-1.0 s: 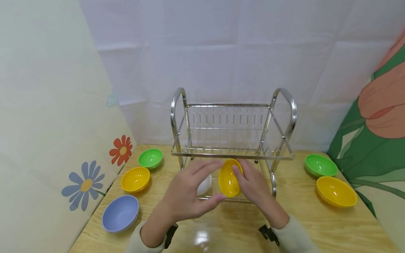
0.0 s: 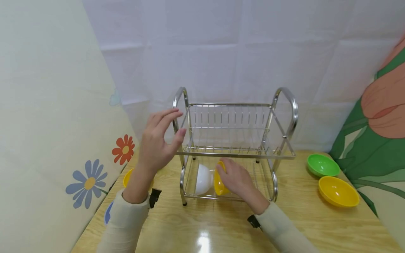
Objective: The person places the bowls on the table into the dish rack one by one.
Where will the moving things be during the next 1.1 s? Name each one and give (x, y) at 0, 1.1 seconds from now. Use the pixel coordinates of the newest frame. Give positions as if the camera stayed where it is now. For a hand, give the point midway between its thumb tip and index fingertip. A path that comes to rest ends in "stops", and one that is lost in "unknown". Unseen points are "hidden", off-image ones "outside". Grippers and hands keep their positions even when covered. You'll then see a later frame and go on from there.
left hand: (184, 121) (187, 99)

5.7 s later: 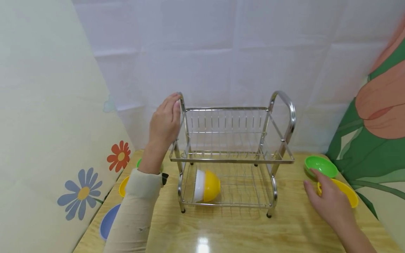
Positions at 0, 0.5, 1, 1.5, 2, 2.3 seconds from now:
yellow plastic bowl: (340, 191) (340, 191) (330, 189) (329, 189) (329, 190) hidden
right hand: (311, 177) (329, 177) (340, 183) (337, 188) (338, 192) unknown

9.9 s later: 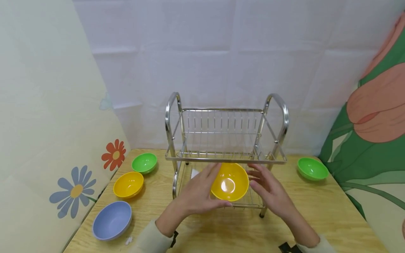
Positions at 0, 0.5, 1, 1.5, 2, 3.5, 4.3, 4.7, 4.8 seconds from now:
left hand: (229, 183) (233, 185) (235, 185) (236, 184) (235, 183) (204, 154) (180, 109) (179, 105) (180, 105)
right hand: (251, 173) (248, 170) (245, 172) (246, 170) (248, 167) (242, 163) (230, 167) (225, 168) (225, 168)

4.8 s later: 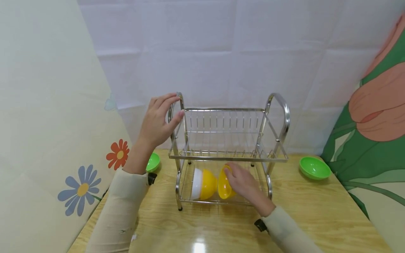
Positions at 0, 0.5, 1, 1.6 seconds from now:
right hand: (227, 167) (222, 167) (219, 169) unknown

